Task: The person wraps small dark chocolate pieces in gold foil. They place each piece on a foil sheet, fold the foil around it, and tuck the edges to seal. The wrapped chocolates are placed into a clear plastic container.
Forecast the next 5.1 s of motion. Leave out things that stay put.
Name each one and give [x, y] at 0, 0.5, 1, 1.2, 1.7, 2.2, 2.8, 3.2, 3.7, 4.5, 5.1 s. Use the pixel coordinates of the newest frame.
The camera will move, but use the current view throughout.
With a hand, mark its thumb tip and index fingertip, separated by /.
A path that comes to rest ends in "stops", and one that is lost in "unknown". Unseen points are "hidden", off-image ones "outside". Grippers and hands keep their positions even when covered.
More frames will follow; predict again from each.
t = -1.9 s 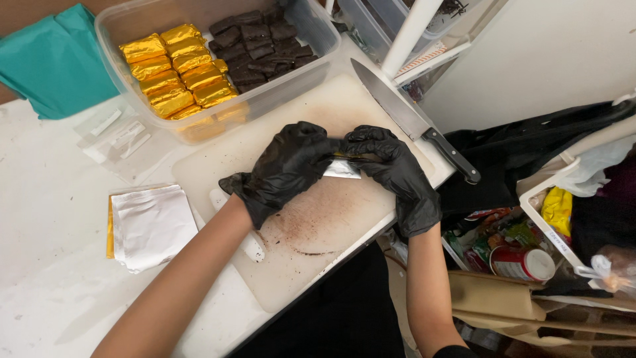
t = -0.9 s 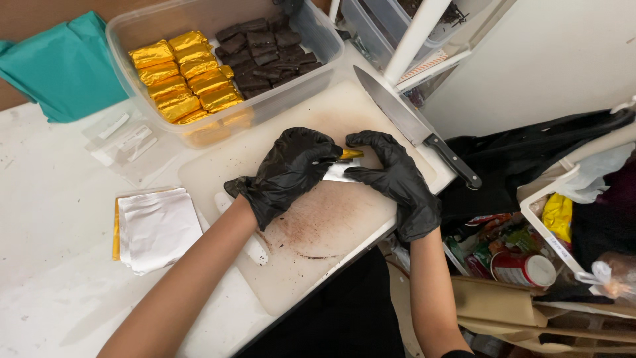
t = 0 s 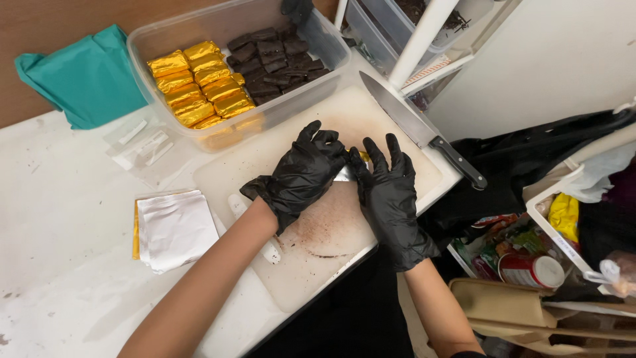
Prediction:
left hand: [328, 160]/[344, 153] [345, 157]/[334, 125] [343, 162]/[355, 141] [344, 163]/[352, 134] [342, 168]/[348, 156] [328, 176]/[345, 155] [337, 167]/[347, 159] [343, 160]/[346, 141] [334, 156]/[332, 152] [338, 153]/[346, 149] [335, 154]/[341, 160]
right hand: [361, 171]/[348, 147] [349, 170]/[352, 138] [356, 172]/[350, 143] [353, 173]/[355, 142] [391, 174]/[391, 154] [360, 180]/[363, 157] [355, 163]/[358, 148] [355, 157]/[363, 159] [356, 160]/[359, 151] [372, 173]/[352, 146] [354, 176]/[357, 157]

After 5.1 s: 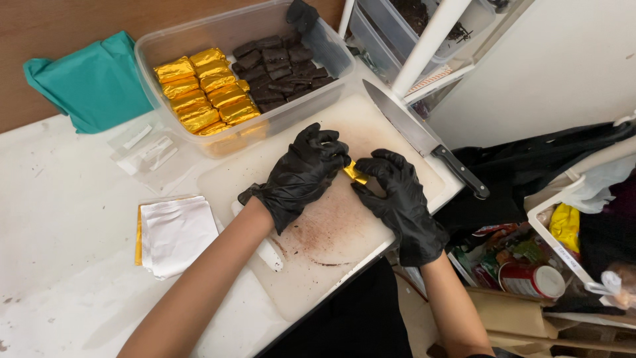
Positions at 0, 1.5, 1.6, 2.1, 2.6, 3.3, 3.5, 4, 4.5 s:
gold foil-wrapped chocolate: [352, 170] [352, 167] [353, 169] [352, 168] [353, 168] [353, 168] [355, 171] [358, 169] [355, 155]
left hand: [338, 161]/[343, 167] [339, 181]/[346, 167] [338, 181]/[347, 167] [340, 182]/[348, 166] [338, 178]/[350, 164] [349, 164]/[348, 168] [342, 166]/[348, 163] [346, 183]/[360, 157] [353, 158]/[349, 131]
right hand: [357, 183]/[359, 164] [352, 200]/[359, 172] [364, 187]/[372, 178] [353, 183]/[358, 177] [347, 199]/[363, 176] [339, 201]/[363, 183] [356, 180]/[373, 170] [363, 171]/[362, 158] [359, 154]/[364, 149]

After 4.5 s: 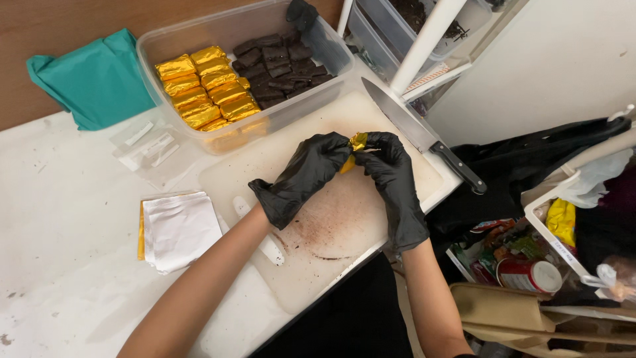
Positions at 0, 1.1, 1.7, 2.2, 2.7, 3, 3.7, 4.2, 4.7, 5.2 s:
gold foil-wrapped chocolate: [353, 152] [365, 159] [368, 160] [360, 148] [357, 149] [353, 155] [351, 154] [343, 167] stops
left hand: [351, 155]/[347, 129] [366, 166]/[361, 143] [364, 160]/[363, 167] [358, 158]/[353, 145] [357, 166]/[351, 133] [347, 171]/[346, 141] [359, 165]/[351, 149] [345, 149]/[329, 141] [348, 160]/[336, 143] [343, 166]/[330, 159]
right hand: [357, 151]/[363, 146] [368, 157]/[369, 147] [371, 159]/[371, 147] [390, 143]/[394, 130] [356, 153]/[367, 139] [351, 160]/[357, 147] [358, 160]/[358, 144] [343, 154]/[345, 146] [334, 174]/[346, 166] [343, 177]/[344, 150]

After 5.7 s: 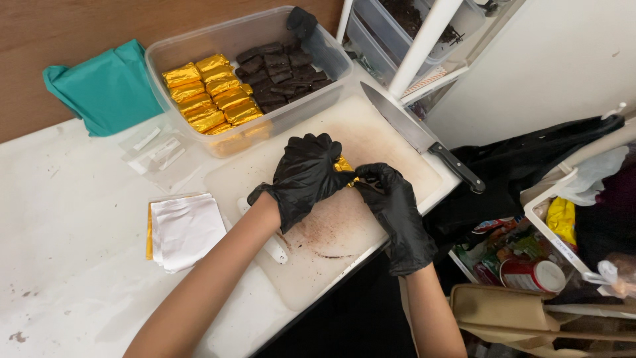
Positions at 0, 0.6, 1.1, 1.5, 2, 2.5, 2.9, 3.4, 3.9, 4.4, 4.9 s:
gold foil-wrapped chocolate: [345, 169] [346, 172] [350, 176] [353, 178] [352, 178] [361, 155] [352, 156] [352, 161] [350, 163] [356, 154] [357, 157]
left hand: [346, 170]/[334, 163] [335, 172]/[333, 162] [330, 177]/[332, 173] [336, 176]/[338, 175] [338, 176]/[340, 177] [364, 160]/[355, 141] [355, 156]/[356, 143] [351, 156]/[353, 147] [352, 150]/[351, 146] [358, 152]/[347, 118] [363, 167]/[342, 132]
right hand: [345, 191]/[355, 169] [349, 185]/[353, 174] [347, 186]/[355, 173] [369, 187]/[370, 174] [364, 178]/[371, 174] [361, 171]/[372, 148] [353, 155]/[364, 136] [360, 158]/[361, 148] [364, 154]/[362, 149] [365, 154]/[366, 148] [382, 155]/[371, 138]

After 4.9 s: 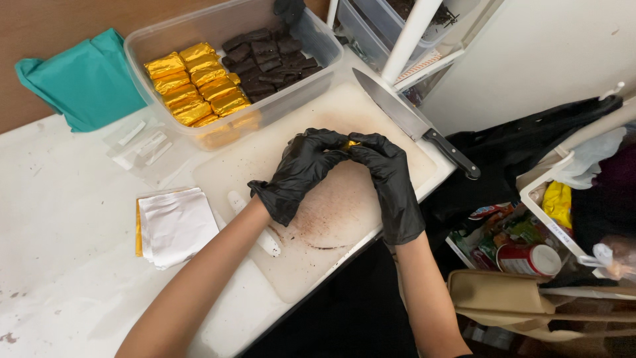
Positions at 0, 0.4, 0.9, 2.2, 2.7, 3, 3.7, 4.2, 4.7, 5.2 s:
gold foil-wrapped chocolate: [351, 145] [352, 152] [355, 144] [351, 142] [351, 135] [349, 137] [327, 129] [219, 94] stops
left hand: [357, 156]/[335, 121] [363, 164]/[347, 130] [359, 155]/[356, 124] [330, 133]/[337, 130] [353, 144]/[347, 105] [345, 140]/[351, 125] [301, 182]/[287, 142] [273, 203]/[263, 172] [277, 203]/[269, 170] [130, 254]/[112, 223]
right hand: [376, 143]/[364, 126] [383, 143]/[373, 128] [371, 137]/[366, 124] [345, 151]/[352, 131] [361, 149]/[369, 126] [357, 150]/[365, 130] [349, 121]/[337, 115] [231, 79]/[211, 41] [230, 51]/[216, 46] [192, 234]/[172, 222]

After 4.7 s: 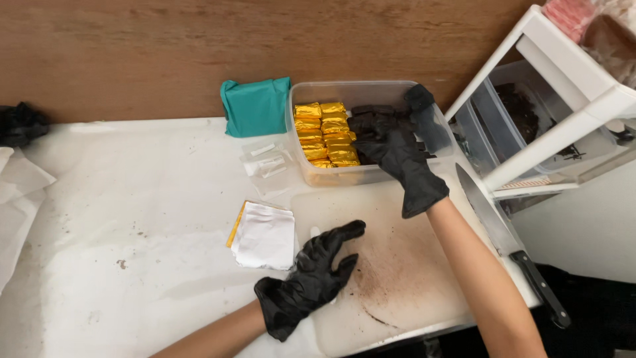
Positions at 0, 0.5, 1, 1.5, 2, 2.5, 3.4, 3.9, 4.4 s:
silver-backed gold foil sheet: [265, 236] [265, 236] [265, 236] [265, 236] [260, 229] [262, 229] [265, 239] [271, 244] [424, 238]
left hand: [354, 256]/[359, 225] [234, 246]/[235, 217] [249, 279]/[245, 245] [253, 276]/[256, 250] [238, 271]/[247, 266] [242, 270]/[225, 245] [268, 266]/[259, 229] [259, 262]/[265, 232] [386, 233]/[367, 179]
right hand: [367, 122]/[356, 113] [282, 252]/[270, 234] [272, 274]/[262, 239] [273, 271]/[270, 242] [276, 269]/[274, 248] [279, 268]/[286, 223] [267, 264]/[270, 246] [289, 247]/[287, 236] [441, 247]/[450, 234]

